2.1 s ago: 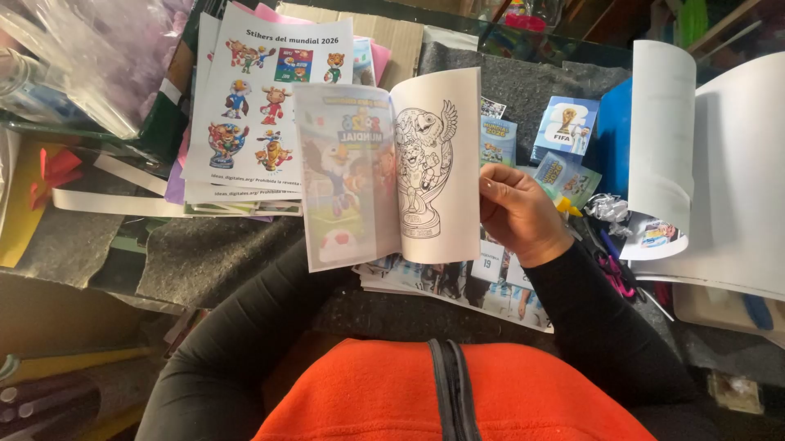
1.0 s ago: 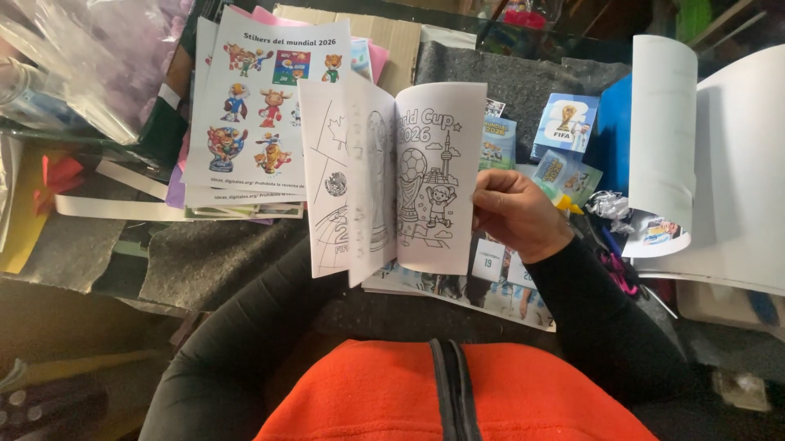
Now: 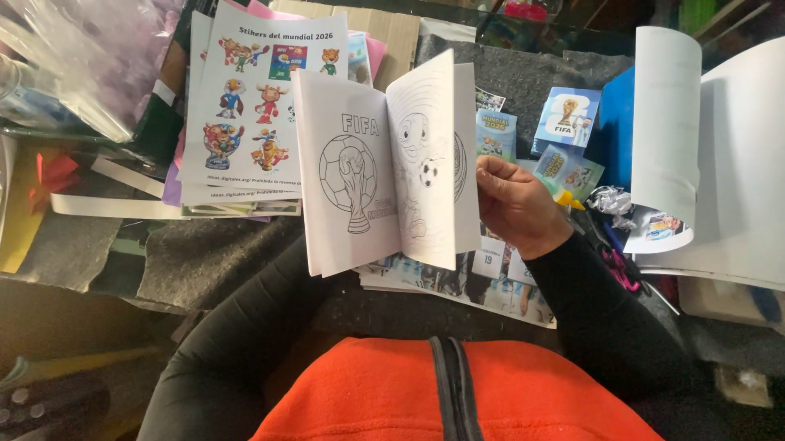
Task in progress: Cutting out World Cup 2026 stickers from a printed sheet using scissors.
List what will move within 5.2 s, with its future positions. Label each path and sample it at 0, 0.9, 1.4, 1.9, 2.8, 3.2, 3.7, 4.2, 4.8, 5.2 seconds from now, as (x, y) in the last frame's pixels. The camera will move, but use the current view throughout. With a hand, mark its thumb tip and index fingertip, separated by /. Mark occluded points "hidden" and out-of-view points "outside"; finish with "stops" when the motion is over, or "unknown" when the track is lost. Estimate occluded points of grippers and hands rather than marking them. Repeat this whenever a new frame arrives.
World Cup coloring booklet: (389, 165) (394, 167) (393, 167) (395, 178) (488, 120) (496, 112) (480, 97) (490, 84) (443, 111) (437, 126)
left hand: (333, 232)/(358, 223) (334, 228)/(361, 221) (360, 169)/(389, 166) (369, 163)/(401, 161) (431, 193)/(445, 194) (429, 188)/(444, 194) (422, 174)/(439, 177) (422, 180)/(421, 188) (408, 168)/(419, 156) (392, 151)/(413, 146)
right hand: (483, 170)/(470, 172) (481, 172)/(472, 174) (478, 174)/(471, 178) (493, 169)/(467, 181) (519, 146)/(515, 151) (529, 141)/(522, 144) (504, 153)/(503, 143) (516, 151)/(519, 140) (502, 167)/(504, 154) (486, 173)/(487, 148)

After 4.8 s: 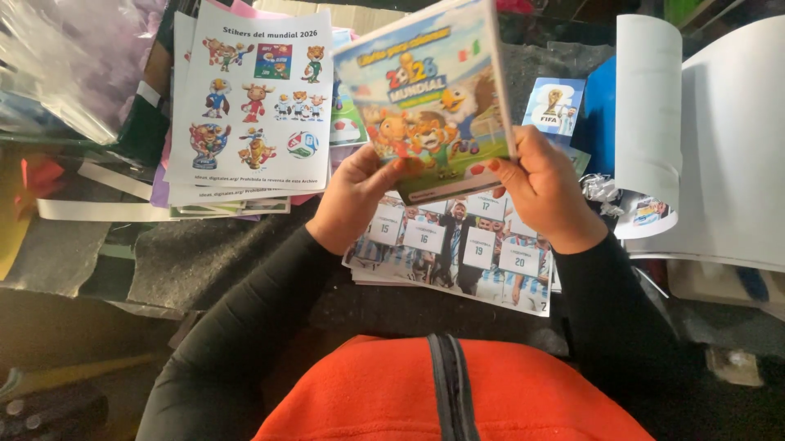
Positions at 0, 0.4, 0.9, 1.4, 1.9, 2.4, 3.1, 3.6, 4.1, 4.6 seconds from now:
World Cup coloring booklet: (432, 103) (425, 119) (433, 126) (437, 143) (447, 158) (526, 116) (443, 66) (416, 67) (419, 74) (419, 74)
left hand: (398, 163)/(409, 150) (382, 146)/(403, 140) (378, 143)/(394, 143) (366, 141)/(383, 137) (403, 166)/(408, 155) (396, 279)/(404, 255) (301, 275)/(305, 256) (291, 268)/(294, 250) (301, 272)/(295, 270) (295, 257)/(299, 252)
right hand: (492, 159)/(494, 146) (477, 166)/(477, 140) (488, 169)/(486, 144) (482, 189)/(478, 160) (486, 203)/(484, 177) (553, 176)/(555, 153) (460, 83)/(471, 69) (420, 109)/(440, 85) (406, 194)/(420, 173) (441, 232)/(453, 216)

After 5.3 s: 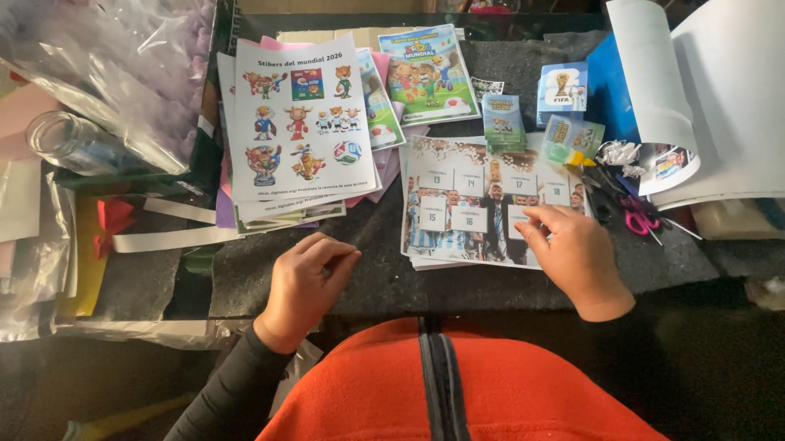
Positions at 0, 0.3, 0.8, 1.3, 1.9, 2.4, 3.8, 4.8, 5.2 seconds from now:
printed mascot sticker sheet: (302, 119) (302, 119) (302, 119) (302, 119) (302, 119) (302, 119) (292, 127) (327, 139) (387, 181)
left hand: (356, 256)/(351, 253) (363, 243)/(349, 221) (355, 206)/(339, 185) (354, 206)/(341, 192) (294, 192)/(241, 163) (294, 195)/(236, 163) (294, 198)/(239, 157) (289, 200)/(287, 166) (384, 257)/(381, 226)
right hand: (518, 227)/(526, 212) (529, 234)/(536, 219) (528, 239)/(534, 222) (496, 234)/(501, 215) (487, 233)/(493, 213) (484, 236)/(489, 216) (477, 242)/(479, 220) (473, 251)/(468, 236) (455, 212)/(429, 212)

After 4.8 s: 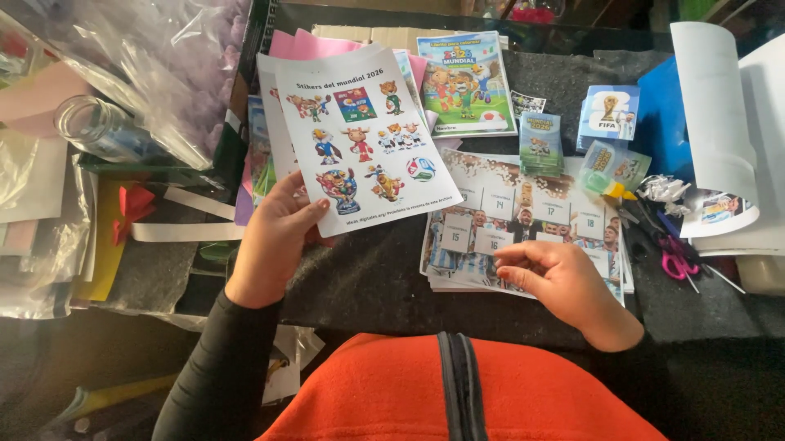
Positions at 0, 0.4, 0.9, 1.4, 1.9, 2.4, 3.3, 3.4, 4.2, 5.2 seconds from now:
printed mascot sticker sheet: (365, 138) (421, 188) (484, 180) (506, 229) (448, 115) (461, 100) (436, 91) (437, 92) (444, 101) (435, 102)
black-handled scissors: (637, 225) (637, 225) (637, 225) (637, 225) (637, 225) (637, 225) (637, 225) (637, 225) (650, 238) (595, 239)
left hand: (323, 200)/(324, 165) (412, 268)/(412, 235) (349, 209)/(363, 190) (415, 244)/(430, 234) (375, 161)/(386, 144) (385, 151)/(395, 134) (373, 148)/(371, 125) (372, 149)/(370, 125) (372, 155)/(373, 130) (366, 153)/(363, 132)
right hand: (504, 272)/(500, 255) (491, 230)/(463, 225) (567, 234)/(551, 224) (611, 223)/(591, 216) (701, 245)/(696, 238) (640, 238)/(650, 228) (684, 213)/(685, 202) (668, 233)/(674, 225) (668, 282)/(672, 260) (612, 278)/(576, 233)

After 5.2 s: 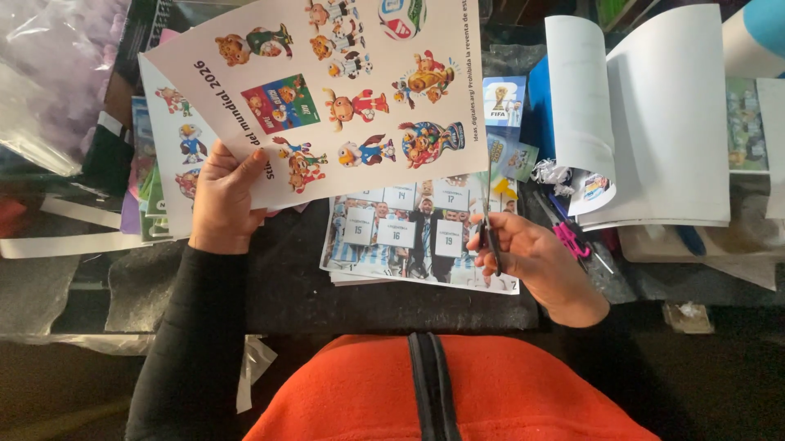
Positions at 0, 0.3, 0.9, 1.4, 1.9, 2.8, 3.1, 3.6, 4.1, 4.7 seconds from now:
printed mascot sticker sheet: (337, 100) (337, 103) (342, 103) (340, 103) (341, 103) (337, 96) (344, 100) (362, 120) (379, 142) (379, 135)
black-handled scissors: (488, 223) (481, 215) (480, 209) (498, 205) (485, 218) (489, 217) (486, 219) (491, 238) (503, 228) (519, 215)
left hand: (260, 153)/(256, 130) (259, 153)/(254, 129) (260, 153)/(260, 129) (258, 152)/(255, 129) (260, 153)/(259, 130) (254, 150)/(256, 122) (255, 154)/(258, 128) (269, 163)/(270, 136) (271, 168)/(282, 140) (276, 166)/(278, 141)
right hand: (498, 257)/(473, 220) (492, 248)/(467, 211) (492, 241)/(468, 206) (503, 242)/(483, 211) (495, 257)/(470, 217) (499, 262)/(471, 220) (496, 264)/(473, 221) (501, 262)/(502, 211) (513, 262)/(511, 218) (515, 245)/(504, 209)

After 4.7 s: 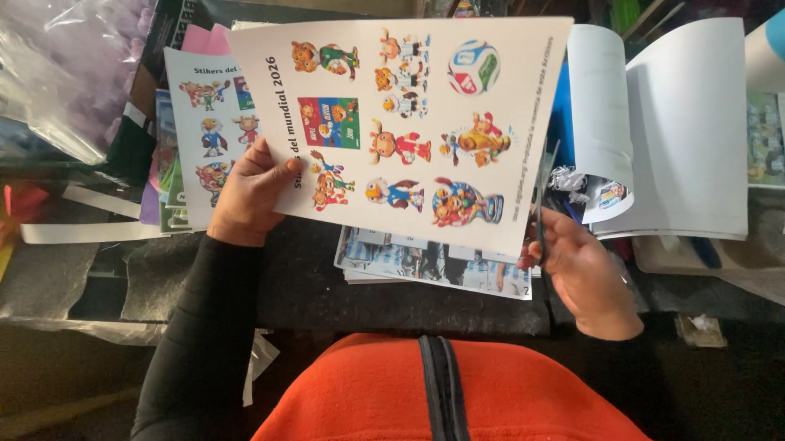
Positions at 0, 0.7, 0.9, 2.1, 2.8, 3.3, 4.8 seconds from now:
printed mascot sticker sheet: (399, 135) (371, 101) (371, 103) (354, 91) (376, 102) (385, 101) (410, 153)
black-handled scissors: (540, 220) (507, 226) (506, 226) (514, 223) (497, 231) (470, 240) (498, 80)
left hand: (296, 160)/(299, 136) (286, 150)/(284, 122) (286, 150)/(283, 123) (276, 144)/(271, 118) (285, 150)/(289, 126) (289, 151)/(291, 122) (201, 136)/(284, 117)
right hand: (531, 250)/(520, 214) (514, 266)/(497, 226) (513, 265)/(494, 225) (515, 268)/(523, 213) (518, 269)/(520, 226) (491, 282)/(483, 230) (531, 124)/(521, 74)

